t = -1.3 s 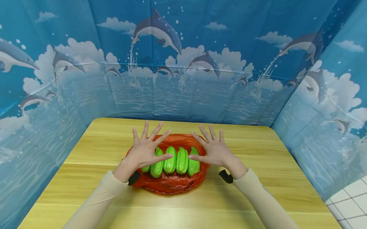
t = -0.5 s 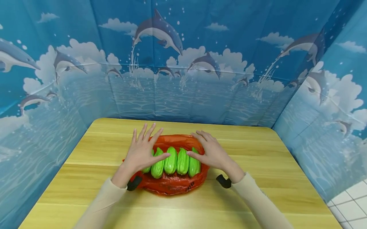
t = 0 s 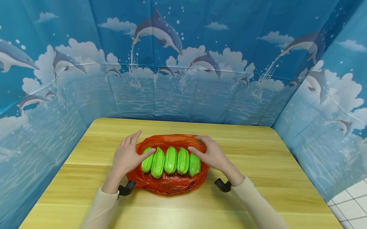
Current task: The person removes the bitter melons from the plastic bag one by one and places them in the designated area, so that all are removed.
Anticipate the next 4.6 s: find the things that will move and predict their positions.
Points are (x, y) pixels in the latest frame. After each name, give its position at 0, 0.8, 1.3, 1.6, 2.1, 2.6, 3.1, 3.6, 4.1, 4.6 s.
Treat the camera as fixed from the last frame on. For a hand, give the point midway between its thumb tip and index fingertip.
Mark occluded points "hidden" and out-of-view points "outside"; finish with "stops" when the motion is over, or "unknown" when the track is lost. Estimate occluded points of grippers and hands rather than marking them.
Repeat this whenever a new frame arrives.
left hand: (153, 140) (144, 149) (146, 153) stops
right hand: (197, 143) (197, 149) (197, 151) (197, 154) stops

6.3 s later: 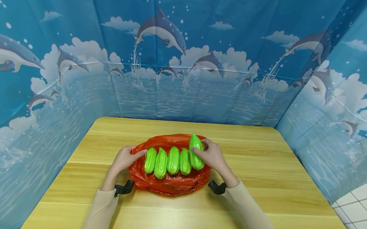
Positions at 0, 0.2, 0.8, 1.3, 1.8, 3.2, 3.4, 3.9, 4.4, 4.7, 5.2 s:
green bitter melon: (196, 153) (197, 151) (200, 148) (203, 146) (208, 145) (221, 144) (221, 145) (223, 147) (223, 149) (223, 150) (222, 153)
right hand: (201, 146) (202, 144) (205, 141) (209, 139) (214, 138) (227, 137) (228, 138) (230, 141) (230, 143) (230, 144) (229, 146)

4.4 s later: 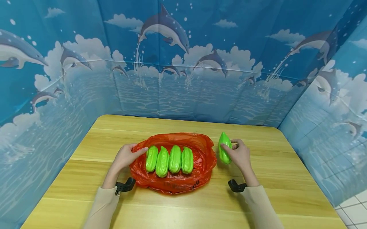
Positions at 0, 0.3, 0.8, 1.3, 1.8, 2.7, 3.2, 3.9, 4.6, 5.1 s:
right hand: (232, 143) (232, 144) (231, 146) (231, 148) stops

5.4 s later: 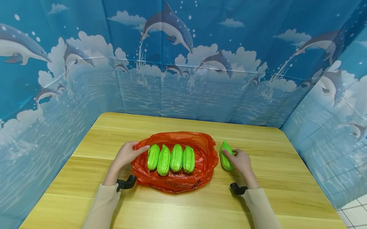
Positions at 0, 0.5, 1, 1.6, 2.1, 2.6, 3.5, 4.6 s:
right hand: (234, 151) (234, 151) (236, 144) (232, 137) (225, 137) (218, 138) (208, 143) (196, 143)

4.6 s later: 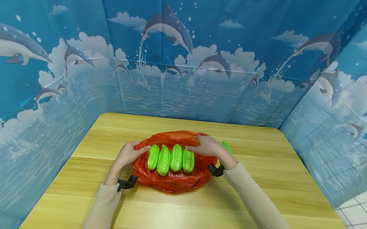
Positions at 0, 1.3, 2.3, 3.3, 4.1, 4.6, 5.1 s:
right hand: (196, 143) (193, 151) (191, 153) (192, 154) (193, 152) stops

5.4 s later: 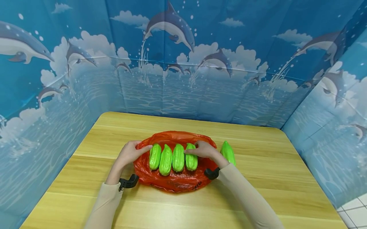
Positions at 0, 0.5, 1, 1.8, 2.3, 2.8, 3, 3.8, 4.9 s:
green bitter melon: (192, 157) (192, 156) (191, 157) (190, 158) (190, 156) (191, 155) (191, 155) (193, 153) (199, 149)
right hand: (195, 148) (195, 147) (194, 147) (193, 148) (193, 148) (193, 146) (193, 145) (195, 143) (201, 138)

